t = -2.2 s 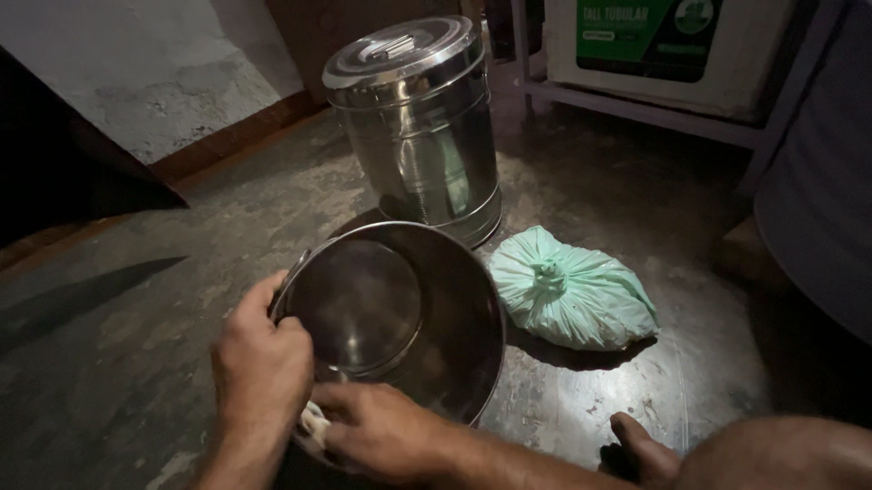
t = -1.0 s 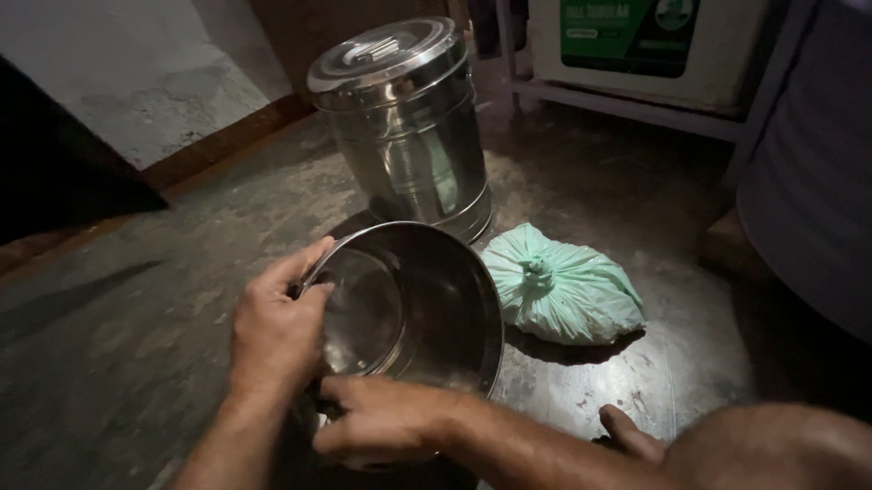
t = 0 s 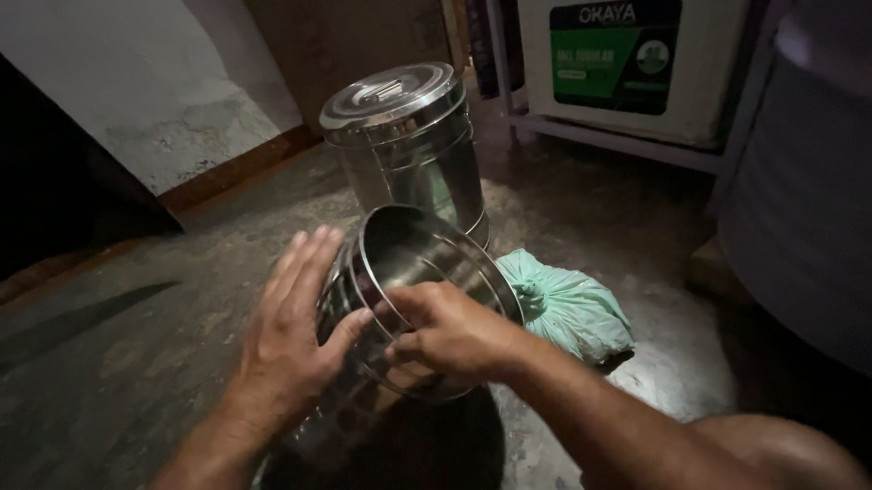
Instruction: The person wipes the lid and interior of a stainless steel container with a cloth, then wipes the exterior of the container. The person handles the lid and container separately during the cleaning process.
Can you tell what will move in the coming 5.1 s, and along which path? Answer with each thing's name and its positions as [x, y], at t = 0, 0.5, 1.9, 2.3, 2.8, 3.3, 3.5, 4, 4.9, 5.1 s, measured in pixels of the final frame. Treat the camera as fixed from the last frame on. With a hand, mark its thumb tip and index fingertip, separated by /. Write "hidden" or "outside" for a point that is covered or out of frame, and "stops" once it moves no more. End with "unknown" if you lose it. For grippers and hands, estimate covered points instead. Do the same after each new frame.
open stainless steel container: [388, 340] [396, 357] [436, 342] [435, 365] [398, 371] [416, 366] [420, 367] [398, 380] [407, 379] [406, 379]
white and orange cloth: hidden hidden [439, 233] [343, 295] [361, 290] [289, 363] [298, 356] [361, 324] [371, 310] [368, 309]
left hand: [370, 316]/[336, 227] [408, 343]/[400, 257] [351, 289]/[343, 265] [333, 361]/[327, 315] [303, 394]/[300, 364] [311, 434]/[304, 396] [322, 427]/[283, 386] [337, 354]/[316, 319] [344, 350]/[324, 313] [344, 351]/[326, 315]
right hand: [387, 354]/[371, 323] [400, 357]/[388, 334] [460, 231]/[443, 202] [319, 362]/[333, 313] [377, 361]/[357, 305] [289, 467]/[273, 395] [308, 419]/[295, 377] [378, 328]/[383, 306] [376, 379]/[364, 333] [365, 364]/[363, 334]

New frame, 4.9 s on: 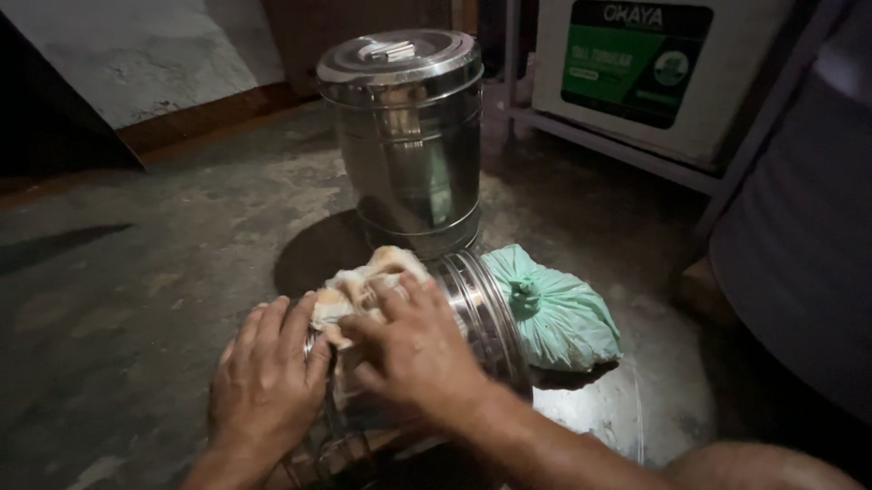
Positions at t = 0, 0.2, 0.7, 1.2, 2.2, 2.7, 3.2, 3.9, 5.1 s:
open stainless steel container: [395, 374] [393, 374] [382, 370] [385, 367] [383, 356] [385, 350] [391, 351] [393, 348] [384, 341]
white and orange cloth: [361, 293] [361, 292] [395, 275] [393, 274] [370, 302] [403, 250] [424, 278] [365, 282] [277, 315]
left hand: [327, 336]/[307, 291] [326, 336]/[308, 293] [332, 329]/[307, 294] [334, 330]/[308, 295] [409, 363]/[361, 256] [457, 286]/[455, 227] [465, 350]/[461, 270] [402, 285]/[379, 239] [341, 339]/[308, 281]
right hand: [360, 371]/[350, 318] [352, 355]/[352, 320] [390, 316]/[395, 290] [389, 319]/[394, 289] [381, 264]/[363, 240] [460, 269]/[449, 252] [461, 260]/[452, 244] [454, 263]/[452, 245] [449, 252]/[446, 234]

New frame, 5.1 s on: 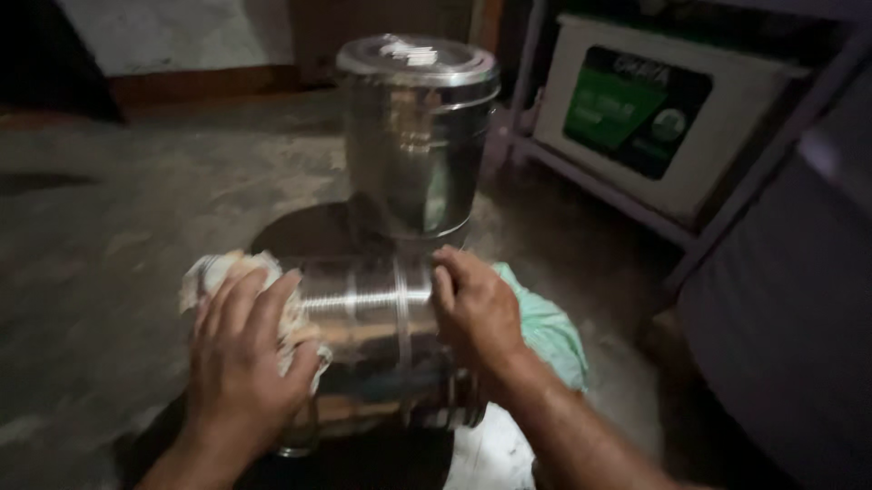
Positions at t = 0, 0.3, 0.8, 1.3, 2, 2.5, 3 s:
open stainless steel container: [354, 347] [368, 323] [331, 353] [346, 350] [350, 345] [331, 349] [330, 345]
white and orange cloth: [248, 302] [239, 290] [209, 294] [172, 303] [204, 310] [335, 288] [335, 285]
left hand: [310, 338]/[287, 272] [312, 322]/[280, 249] [204, 310]/[209, 256] [200, 350]/[201, 306] [214, 344]/[209, 318] [260, 360]/[184, 326] [233, 405]/[192, 359]
right hand: [436, 267]/[436, 249] [426, 250]/[427, 240] [239, 388]/[206, 300] [187, 363]/[160, 306] [235, 404]/[198, 365] [336, 299]/[335, 287] [336, 296]/[333, 276]

